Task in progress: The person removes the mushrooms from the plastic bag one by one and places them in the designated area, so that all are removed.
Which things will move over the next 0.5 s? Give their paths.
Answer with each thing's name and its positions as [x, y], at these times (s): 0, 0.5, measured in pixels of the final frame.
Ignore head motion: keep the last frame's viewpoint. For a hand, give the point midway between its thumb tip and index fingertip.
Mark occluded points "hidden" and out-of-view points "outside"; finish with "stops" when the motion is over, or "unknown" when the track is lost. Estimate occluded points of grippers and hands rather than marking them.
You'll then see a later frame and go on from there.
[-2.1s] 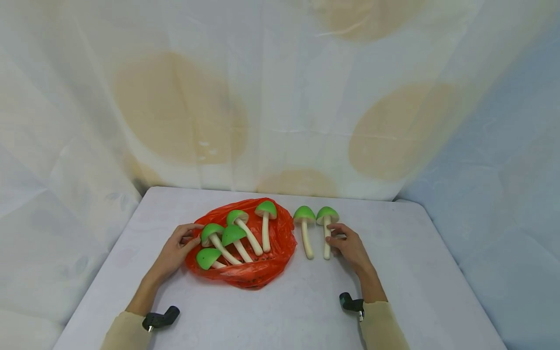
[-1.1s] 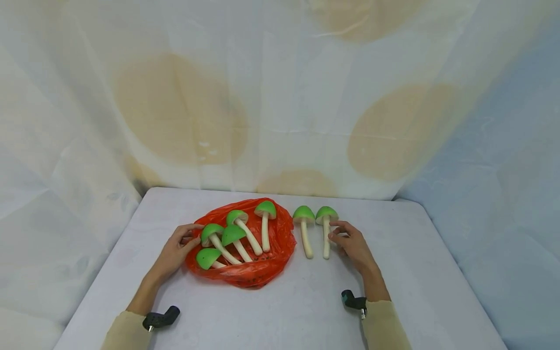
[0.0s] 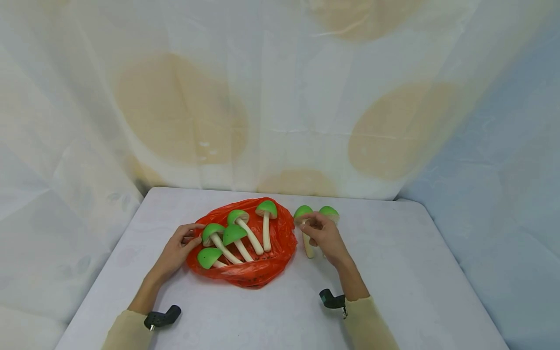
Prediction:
right hand: [301, 222] [280, 229]

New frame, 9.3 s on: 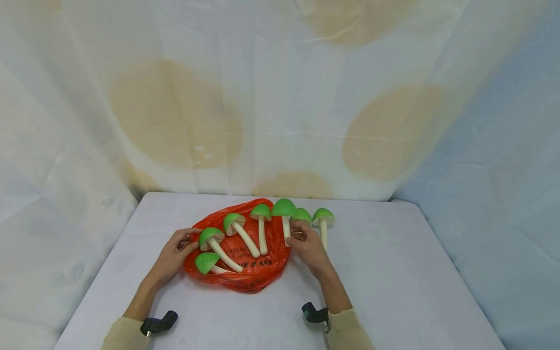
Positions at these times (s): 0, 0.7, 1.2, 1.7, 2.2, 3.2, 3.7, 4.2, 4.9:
green-capped mushroom with short stem: [284, 215] [294, 216] [298, 215] [301, 214] [306, 212] [330, 210] [343, 216] [350, 218] [348, 221]
right hand: [288, 232] [296, 230] [300, 230] [302, 229] [307, 226] [329, 224] [342, 229] [350, 231] [351, 234]

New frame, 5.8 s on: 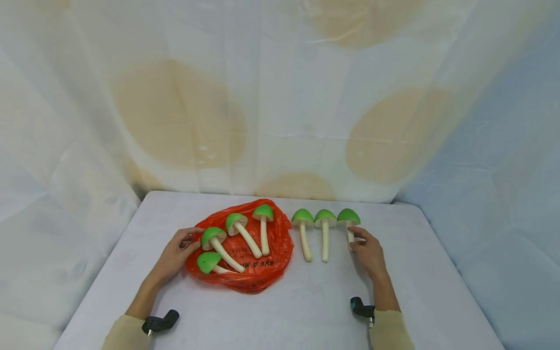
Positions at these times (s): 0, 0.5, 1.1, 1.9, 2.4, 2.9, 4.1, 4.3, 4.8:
right hand: [351, 235] [351, 236] [353, 235] [350, 236] [351, 235] [352, 233] [355, 231] [353, 228] [342, 221]

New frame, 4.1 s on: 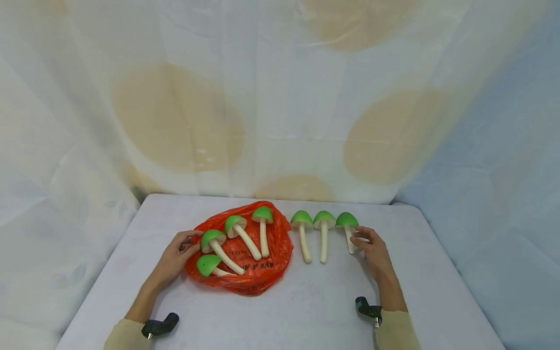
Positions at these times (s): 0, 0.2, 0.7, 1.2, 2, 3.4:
right hand: [355, 232] [353, 229] [341, 222] [324, 222] [300, 220] [271, 233]

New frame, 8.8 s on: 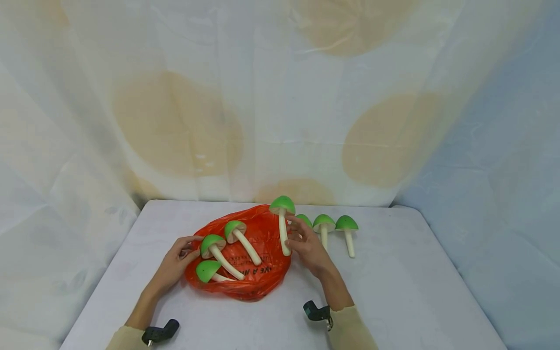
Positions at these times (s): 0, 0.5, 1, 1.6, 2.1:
green-capped mushroom with long stem: [282, 219] [277, 222] [282, 222] [288, 219] [295, 220]
right hand: [286, 230] [283, 231] [286, 232] [291, 234] [297, 234]

